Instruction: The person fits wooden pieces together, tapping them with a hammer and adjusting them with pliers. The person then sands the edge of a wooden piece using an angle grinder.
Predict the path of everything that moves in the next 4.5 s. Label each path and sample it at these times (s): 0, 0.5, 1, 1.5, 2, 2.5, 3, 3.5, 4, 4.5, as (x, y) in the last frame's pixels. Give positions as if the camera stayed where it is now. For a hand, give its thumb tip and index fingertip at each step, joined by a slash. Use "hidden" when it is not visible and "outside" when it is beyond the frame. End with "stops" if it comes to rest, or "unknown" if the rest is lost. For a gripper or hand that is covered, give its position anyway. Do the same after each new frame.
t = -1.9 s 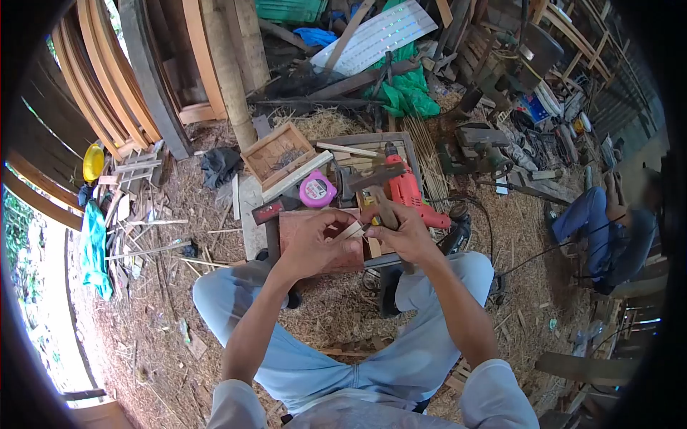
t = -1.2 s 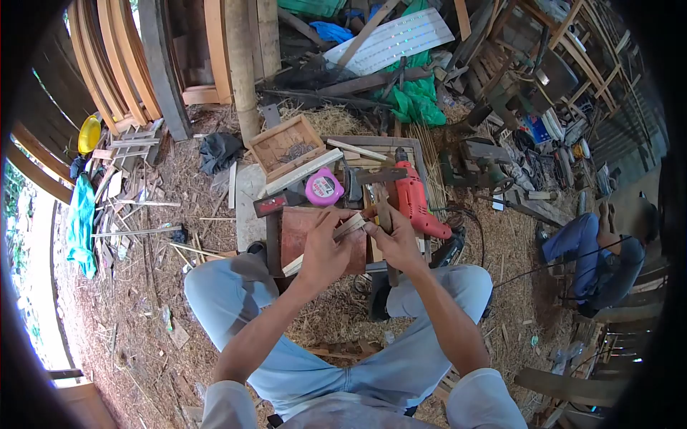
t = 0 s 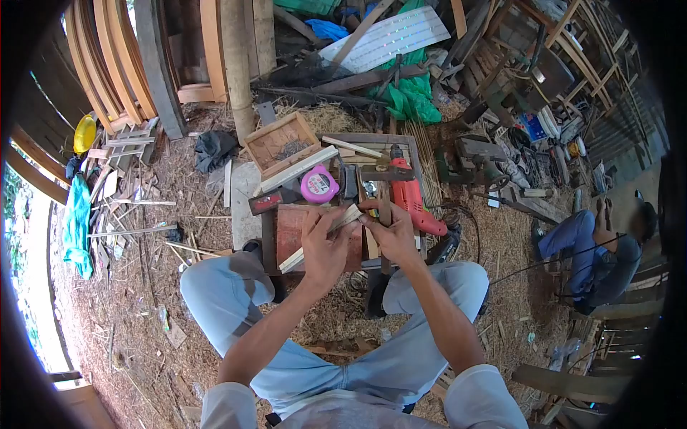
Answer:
wooden-handled hammer: (385, 217) (387, 218) (387, 218) (387, 218) (387, 216) (384, 216) (382, 217) (384, 217) (382, 221) (370, 227)
pale wooden strips held together: (321, 238) (322, 238) (323, 237) (323, 238) (323, 236) (322, 233) (332, 255) (334, 257) (327, 256) (332, 231)
left hand: (351, 223)/(344, 206) (351, 223)/(348, 205) (352, 222)/(349, 205) (352, 223)/(349, 206) (352, 222)/(350, 204) (350, 218)/(347, 201) (349, 221)/(351, 212) (355, 224)/(361, 213) (355, 228)/(356, 214) (341, 226)/(339, 214)
right hand: (361, 216)/(361, 204) (363, 216)/(363, 204) (364, 216)/(364, 203) (364, 217)/(364, 204) (364, 214)/(364, 201) (363, 212)/(361, 204) (361, 214)/(355, 206) (363, 220)/(358, 211) (360, 220)/(357, 212) (350, 218)/(346, 211)

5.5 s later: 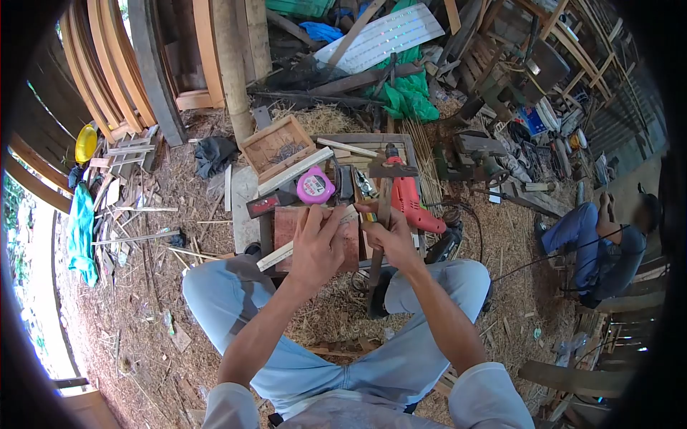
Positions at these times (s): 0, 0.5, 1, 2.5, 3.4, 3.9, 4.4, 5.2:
wooden-handled hammer: (383, 218) (371, 220) (369, 224) (375, 224) (376, 223) (370, 220) stops
pale wooden strips held together: (305, 239) (299, 239) (302, 241) (306, 234) (305, 233) (305, 231) (304, 230) (300, 226)

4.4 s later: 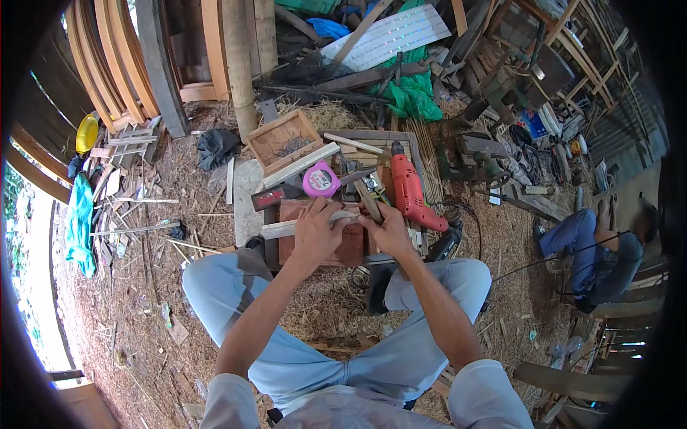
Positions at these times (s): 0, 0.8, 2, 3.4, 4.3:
wooden-handled hammer: (375, 213) (380, 213) (389, 214) (386, 228) (380, 223)
pale wooden strips held together: (309, 224) (307, 220) (313, 218) (329, 225) (328, 227)
right hand: (360, 216)/(361, 202) (361, 216)/(359, 203) (366, 214)/(365, 204) (387, 237)/(393, 226) (379, 234)/(386, 228)

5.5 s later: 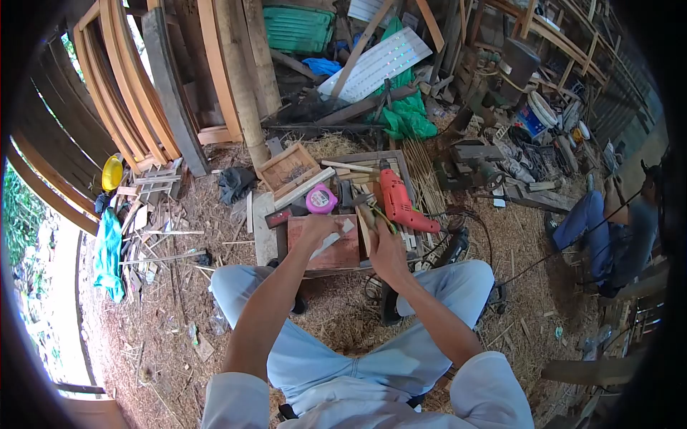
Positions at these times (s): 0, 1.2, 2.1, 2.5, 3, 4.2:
wooden-handled hammer: (369, 222) (363, 227) (389, 227) (352, 231) (342, 243) (342, 243)
pale wooden strips held together: (332, 238) (330, 239) (331, 223) (327, 204) (321, 207) (331, 222)
left hand: (337, 222)/(336, 225) (337, 227)/(337, 226) (338, 226)/(332, 213) (335, 201)/(324, 192) (321, 209)/(312, 198) (331, 206)/(330, 199)
right hand: (371, 231)/(376, 223) (368, 237)/(371, 227) (375, 222)/(375, 220) (351, 238)/(352, 222) (340, 220)/(344, 194) (332, 226)/(337, 205)

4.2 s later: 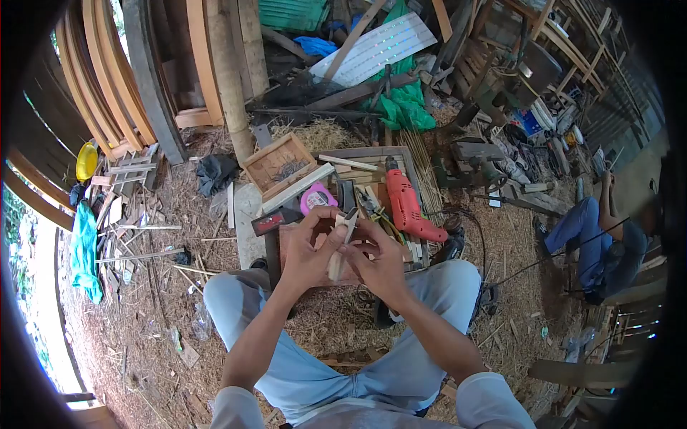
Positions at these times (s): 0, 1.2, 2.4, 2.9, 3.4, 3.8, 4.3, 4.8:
pale wooden strips held together: (341, 242) (307, 215) (329, 218) (332, 218) (331, 218) (329, 213) (332, 195) (312, 180)
yellow-green handled pliers: (379, 216) (370, 246) (349, 235) (349, 236) (347, 239) (346, 230) (344, 218) (349, 225)
left hand: (344, 226)/(341, 214) (318, 216)/(306, 204) (338, 226)/(325, 212) (339, 227)/(328, 213) (337, 228)/(328, 214) (337, 221)/(332, 206) (337, 204)/(337, 191) (318, 190)/(308, 180)
right hand: (342, 246)/(347, 219) (357, 225)/(347, 235) (344, 256)/(343, 236) (348, 256)/(352, 234) (333, 261)/(340, 245) (329, 247)/(337, 237) (327, 230)/(331, 231) (339, 237)/(329, 224)

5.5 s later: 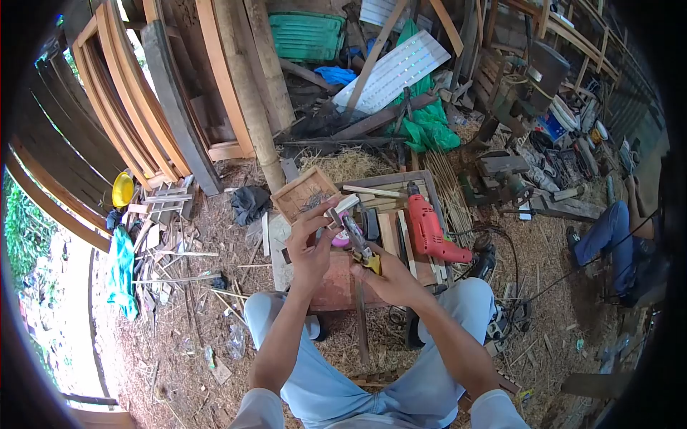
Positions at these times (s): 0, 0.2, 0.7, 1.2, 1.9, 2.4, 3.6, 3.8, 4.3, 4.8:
right hand: (353, 266)/(354, 253) (353, 265)/(355, 252) (368, 253)/(381, 243) (356, 265)/(354, 261) (355, 269)/(359, 262) (357, 268)/(361, 256) (346, 271)/(354, 277) (348, 267)/(345, 265) (350, 274)/(352, 272) (351, 272)/(355, 264)

